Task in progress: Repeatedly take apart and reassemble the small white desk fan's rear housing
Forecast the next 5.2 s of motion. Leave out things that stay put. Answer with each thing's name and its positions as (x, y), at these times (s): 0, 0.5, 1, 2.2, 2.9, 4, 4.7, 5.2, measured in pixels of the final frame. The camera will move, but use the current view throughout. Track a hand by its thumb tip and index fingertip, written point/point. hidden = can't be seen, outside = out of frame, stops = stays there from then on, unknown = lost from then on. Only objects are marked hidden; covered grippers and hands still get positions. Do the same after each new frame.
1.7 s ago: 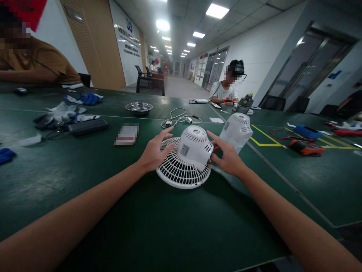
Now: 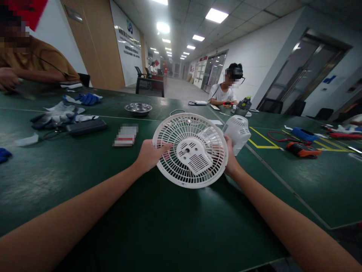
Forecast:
white round fan grille with motor: (190, 150) (177, 143) (177, 143) (178, 143) (177, 143) (178, 143) (180, 143) (185, 144)
white vented motor housing: (210, 141) (217, 146) (223, 148) (223, 148) (223, 148) (223, 148) hidden hidden
white vented motor housing: (238, 128) (238, 128) (236, 128) hidden (247, 121) hidden (206, 144) (204, 142)
left hand: (172, 144)/(170, 146) (164, 141)/(161, 141) (163, 141)/(161, 141) (163, 142)/(161, 141) (162, 142)/(161, 141) (163, 142)/(161, 142) (163, 140)/(161, 140) (164, 139)/(163, 143)
right hand: (213, 144)/(218, 133) (216, 146)/(221, 134) (226, 143)/(242, 136) unknown

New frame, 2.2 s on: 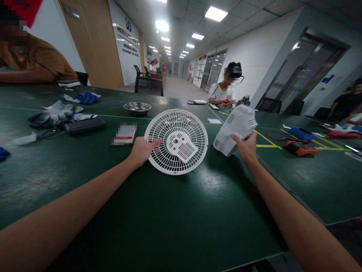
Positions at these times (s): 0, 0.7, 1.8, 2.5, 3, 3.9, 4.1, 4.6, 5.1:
white round fan grille with motor: (176, 142) (176, 142) (177, 142) (179, 142) (183, 142) (174, 166) stops
white vented motor housing: hidden (245, 120) hidden (204, 143) (203, 141) (200, 137) (200, 137) (201, 139) (205, 134)
left hand: (161, 141)/(160, 140) (161, 141)/(160, 140) (161, 141)/(160, 141) (162, 138)/(160, 139) (163, 137)/(162, 142) (164, 143)/(164, 146) stops

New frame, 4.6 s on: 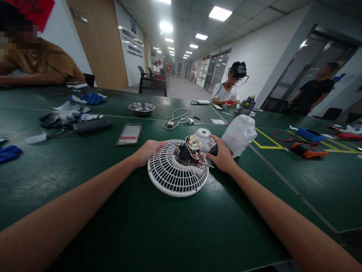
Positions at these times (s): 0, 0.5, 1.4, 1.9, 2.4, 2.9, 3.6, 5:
white round fan grille with motor: (178, 167) (178, 167) (177, 171) (176, 178) (176, 178) (176, 177) (182, 167) (187, 173)
white vented motor housing: (205, 140) (209, 135) (191, 148) (192, 152) (191, 151) (191, 151) (192, 150) (192, 156)
left hand: (168, 143)/(169, 147) (168, 143)/(169, 147) (181, 159)/(184, 141) (183, 167)/(185, 152) (183, 167)/(186, 150) (183, 165)/(186, 149) (178, 152)/(183, 143) (185, 180)/(190, 137)
right hand: (206, 153)/(210, 136) (222, 139)/(220, 135) (198, 166)/(202, 137) (199, 168)/(201, 137) (197, 167)/(198, 137) (195, 168)/(199, 137) (198, 168)/(205, 133) (198, 181)/(201, 143)

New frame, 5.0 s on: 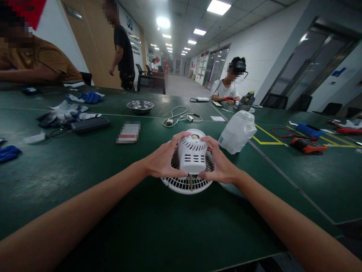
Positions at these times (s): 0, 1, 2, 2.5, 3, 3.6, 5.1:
white round fan grille with motor: (187, 169) (187, 163) (197, 139) (191, 145) stops
white vented motor housing: (192, 153) (194, 147) (209, 140) (205, 145) hidden hidden (233, 142)
white vented motor housing: (243, 124) (243, 124) (243, 124) (243, 124) (243, 124) (242, 125) (253, 116)
stack of white motor housings: (236, 134) (236, 134) (236, 134) (236, 134) (236, 134) (236, 133) (243, 129)
left hand: (185, 176)/(190, 133) (182, 161)/(182, 129) (166, 132)/(168, 127) (176, 146)/(175, 143) stops
right hand: (199, 177)/(200, 139) (201, 166)/(204, 129) (214, 142)/(209, 131) (208, 145)/(201, 148) unknown

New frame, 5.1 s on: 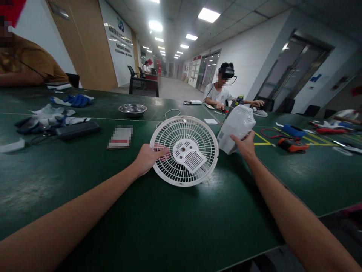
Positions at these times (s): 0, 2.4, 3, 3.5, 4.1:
white round fan grille with motor: (184, 151) hidden (175, 173) stops
white vented motor housing: (242, 119) hidden (195, 139) (200, 138) (211, 133)
left hand: (168, 150)/(168, 148) (158, 139)/(158, 147) (165, 148)/(170, 151) stops

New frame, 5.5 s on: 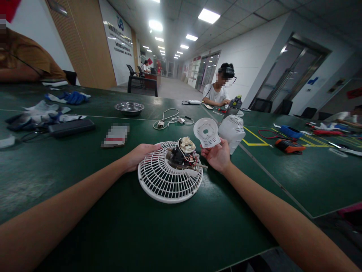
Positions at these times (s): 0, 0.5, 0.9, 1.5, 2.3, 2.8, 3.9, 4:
white vented motor housing: (206, 133) (207, 132) (207, 132) (207, 132) (206, 133) (206, 133) (185, 150) (187, 152)
left hand: (161, 148)/(165, 150) (161, 147)/(166, 150) (161, 148)/(166, 150) (162, 148)/(165, 151) (162, 148)/(165, 150) (162, 148)/(165, 151) (177, 162)/(180, 143) (179, 167)/(180, 146)
right hand: (218, 137)/(207, 137) (218, 137)/(208, 138) (218, 137)/(208, 138) (218, 137)/(207, 138) (217, 137)/(208, 138) (217, 137)/(209, 138) (195, 168)/(197, 134) (195, 170)/(197, 134)

